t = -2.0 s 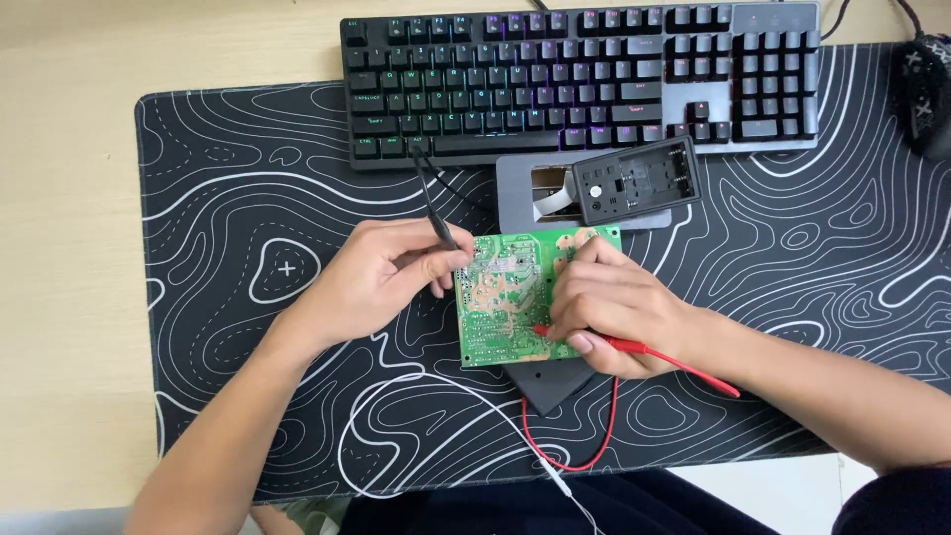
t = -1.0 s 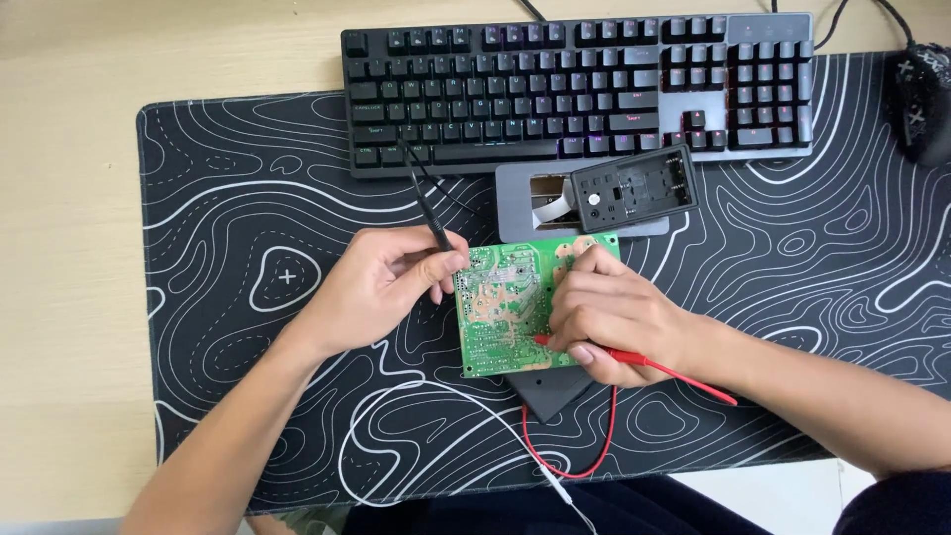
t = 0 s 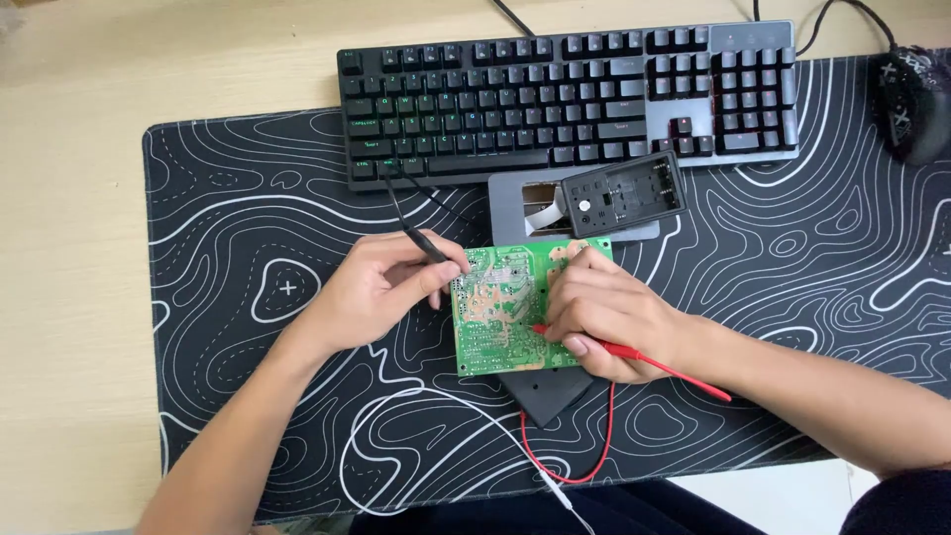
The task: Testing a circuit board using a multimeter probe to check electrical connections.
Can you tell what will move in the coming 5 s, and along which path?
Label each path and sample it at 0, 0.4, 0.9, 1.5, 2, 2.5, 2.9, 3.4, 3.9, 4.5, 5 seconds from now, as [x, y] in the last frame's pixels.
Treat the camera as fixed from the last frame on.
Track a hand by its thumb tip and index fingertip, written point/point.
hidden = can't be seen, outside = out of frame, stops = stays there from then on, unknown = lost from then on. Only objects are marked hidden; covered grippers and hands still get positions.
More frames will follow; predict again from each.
black multimeter probe: [425, 245] [427, 250] [423, 220] [414, 217] [410, 211] [411, 207] [409, 202] [410, 210] [424, 230] [414, 210] [418, 212]
left hand: [449, 270]/[470, 264] [448, 272]/[473, 264] [445, 247]/[467, 251] [439, 236]/[458, 237] [438, 231]/[456, 234] [442, 229]/[456, 237] [431, 217]/[450, 239] [438, 236]/[451, 240] [449, 252]/[460, 245] [440, 229]/[457, 237] [444, 233]/[461, 236]

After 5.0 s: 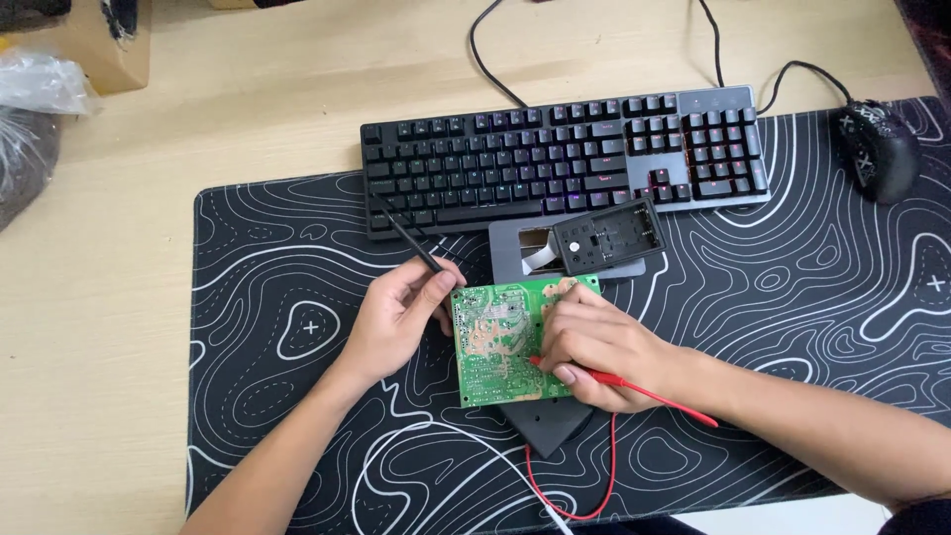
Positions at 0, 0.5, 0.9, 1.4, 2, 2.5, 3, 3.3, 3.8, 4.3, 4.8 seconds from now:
black multimeter probe: [425, 256] [421, 253] [417, 248] [419, 253] [424, 260] [424, 254] [424, 262] [430, 268] [439, 280] [432, 272] [430, 271]
left hand: [448, 274]/[464, 276] [441, 271]/[459, 282] [437, 267]/[455, 281] [442, 273]/[455, 276] [452, 283]/[461, 279] [448, 273]/[462, 276] [454, 282]/[467, 281] [458, 288]/[470, 286] [460, 301]/[476, 294] [457, 293]/[472, 286] [456, 290]/[469, 282]

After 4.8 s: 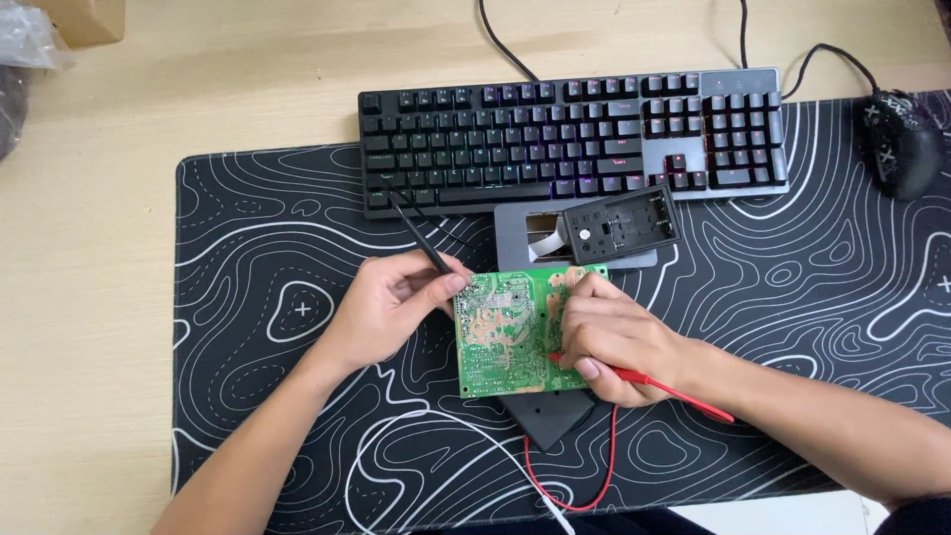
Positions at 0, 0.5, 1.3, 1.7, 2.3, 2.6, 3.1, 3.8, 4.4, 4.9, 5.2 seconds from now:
black multimeter probe: [432, 256] [417, 250] [437, 267] [455, 301] [448, 285] [447, 304] [443, 292] [461, 316] [443, 279] stops
red multimeter probe: [602, 369] [610, 352] [607, 352] [608, 353] [606, 353] [608, 352] [608, 350] [608, 351] [609, 351] [608, 363] [609, 378]
left hand: [460, 276]/[473, 269] [443, 272]/[460, 271] [456, 293]/[475, 280] [456, 309]/[482, 288] [461, 303]/[483, 284] [456, 310]/[477, 292] [459, 309]/[481, 291] [455, 314]/[479, 295] [458, 301]/[481, 287] stops
right hand: [582, 361]/[571, 374] [593, 345]/[579, 361] [589, 344]/[575, 359] [589, 344]/[574, 358] [587, 344]/[575, 359] [587, 343]/[575, 358] [586, 344]/[575, 359] [586, 344]/[574, 358] [588, 346]/[575, 360] [591, 356]/[578, 367] [587, 371]/[574, 381]

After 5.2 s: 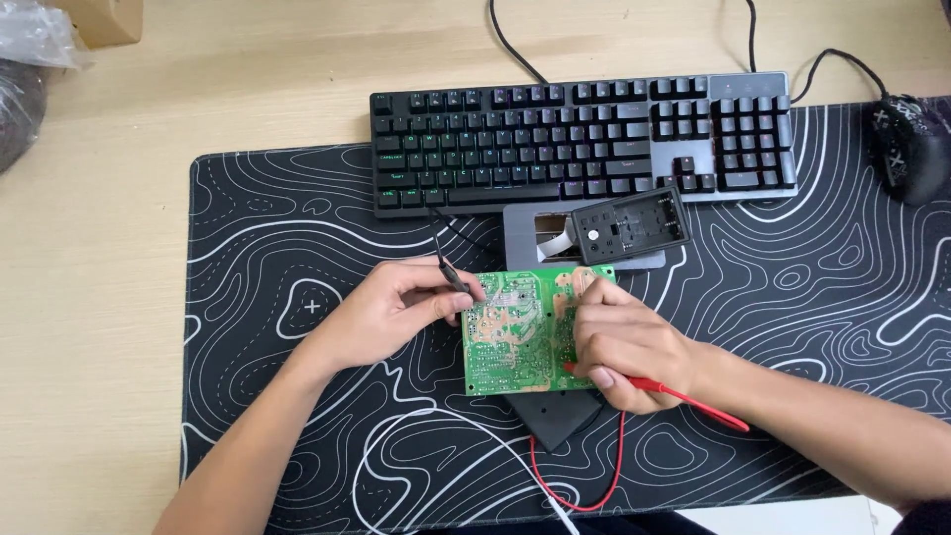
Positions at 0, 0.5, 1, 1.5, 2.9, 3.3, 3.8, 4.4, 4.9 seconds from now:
black multimeter probe: [452, 275] [450, 274] [451, 273] [450, 272] [444, 262] [442, 261] [472, 298] [457, 265] [456, 260]
red multimeter probe: [617, 377] [595, 385] [585, 385] [578, 386] [585, 377] [586, 376] [580, 385] stops
right hand: [595, 370]/[582, 381] [571, 384]/[559, 391] [558, 385]/[539, 389] [552, 392]/[534, 393] [562, 380]/[543, 382] [562, 379]/[544, 381] [555, 392]/[541, 390] stops

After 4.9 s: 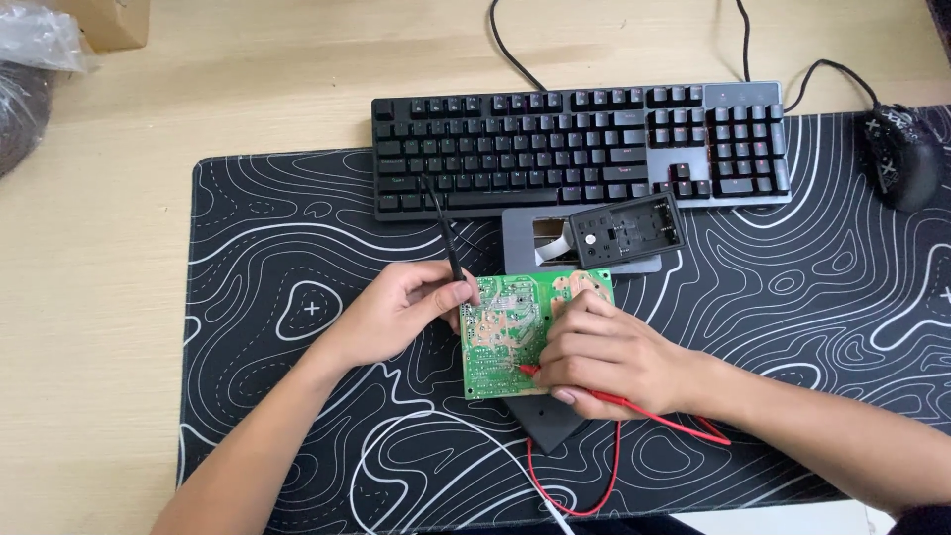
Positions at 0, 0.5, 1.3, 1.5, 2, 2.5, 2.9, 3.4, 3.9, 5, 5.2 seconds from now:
black multimeter probe: [455, 263] [440, 261] [431, 263] [429, 259] [431, 258] [434, 258] [443, 272] [454, 285] [467, 292] [485, 303] [487, 303]
red multimeter probe: [575, 386] [583, 378] [584, 379] [585, 379] [579, 378] [577, 376] [578, 376] [578, 375] [575, 373] [557, 356] [558, 354]
left hand: [468, 284]/[484, 295] [462, 284]/[481, 286] [458, 286]/[473, 280] [455, 284]/[471, 282] [456, 284]/[472, 281] [463, 288]/[477, 281] [463, 297]/[478, 288] [467, 303]/[481, 297] [470, 301]/[483, 292] [477, 308]/[489, 292] [476, 309]/[490, 290]
right hand: [554, 391]/[536, 391] [559, 378]/[542, 385] [560, 377]/[544, 384] [560, 378]/[542, 385] [559, 380]/[540, 381] [557, 380]/[537, 379] [558, 379]/[538, 380] [557, 377]/[537, 379] [560, 381]/[529, 368] [540, 365]/[508, 310] [540, 362]/[508, 309]

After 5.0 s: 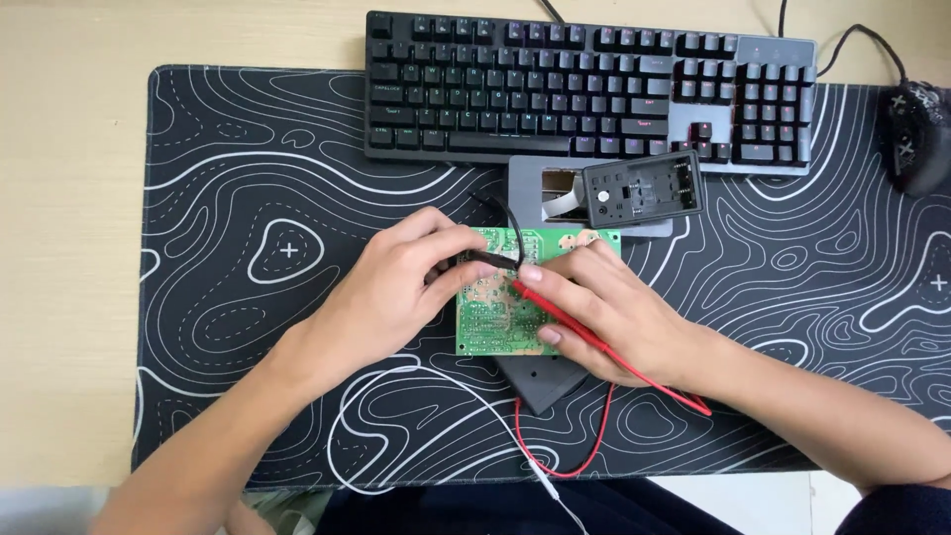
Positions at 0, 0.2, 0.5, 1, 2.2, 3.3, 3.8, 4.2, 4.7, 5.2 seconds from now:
black multimeter probe: [487, 259] [490, 258] [464, 239] [432, 223] [460, 239] [452, 226] [454, 226] [454, 222] [456, 223] [450, 215]
red multimeter probe: [566, 320] [568, 318] [567, 317] [597, 311] [604, 313] [596, 338] stops
left hand: [479, 263]/[492, 247] [479, 264]/[494, 245] [468, 257]/[488, 245] [455, 251]/[475, 238] [468, 260]/[486, 244] [465, 253]/[483, 243] [465, 253]/[483, 245] [465, 252]/[483, 244] [465, 253]/[484, 241] [461, 240]/[481, 240]
right hand: [544, 328]/[518, 267] [545, 324]/[519, 265] [550, 328]/[524, 265] [580, 315]/[548, 304] [589, 305]/[563, 312] [581, 334]/[557, 339] [572, 328]/[545, 332] [575, 326]/[545, 332] [570, 333]/[540, 334] [570, 333]/[541, 336]

